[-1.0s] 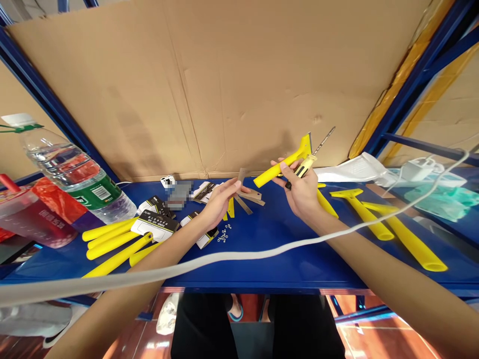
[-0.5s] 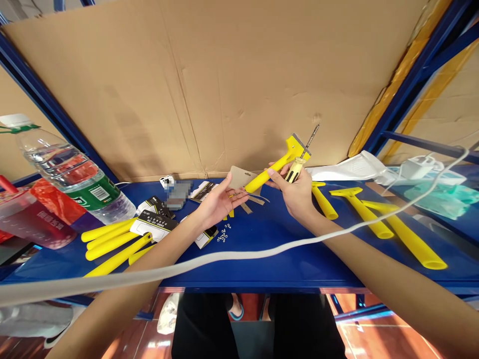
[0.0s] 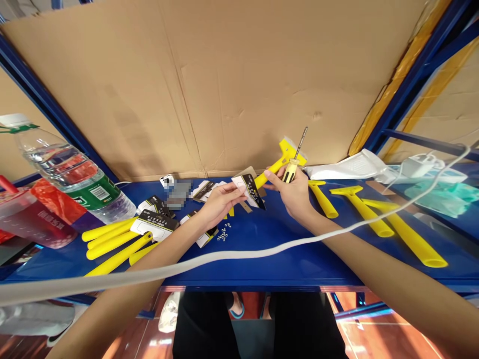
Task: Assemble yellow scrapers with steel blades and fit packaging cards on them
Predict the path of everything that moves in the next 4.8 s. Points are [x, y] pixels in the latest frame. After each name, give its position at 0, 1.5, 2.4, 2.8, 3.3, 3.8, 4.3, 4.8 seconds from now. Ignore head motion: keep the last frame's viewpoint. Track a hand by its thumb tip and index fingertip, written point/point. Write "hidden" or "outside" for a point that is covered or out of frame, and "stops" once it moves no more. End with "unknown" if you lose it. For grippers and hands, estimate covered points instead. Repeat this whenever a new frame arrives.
yellow scraper with steel blade: [275, 167] [271, 166] [263, 173] [264, 172] [263, 173] [259, 176] [241, 185] [229, 184]
yellow and black screwdriver: [293, 165] [289, 167] [281, 169] [286, 167] [289, 166] [279, 172] [294, 164] [298, 165]
black and white packaging card: [249, 189] [245, 190] [247, 200] [246, 194] [248, 186] [247, 192] [247, 174] [241, 177]
left hand: [247, 187]/[248, 186] [245, 184]/[250, 186] [255, 195]/[255, 192] [250, 181]/[258, 186] [254, 195]/[241, 187] [257, 192]/[252, 211] [251, 182]/[246, 197] [237, 178]/[237, 190]
right hand: [264, 171]/[279, 176] [261, 174]/[279, 181] [258, 179]/[276, 183] [257, 177]/[280, 183] [260, 175]/[282, 181] [253, 184]/[274, 185] [271, 162]/[281, 177] [273, 160]/[284, 176]

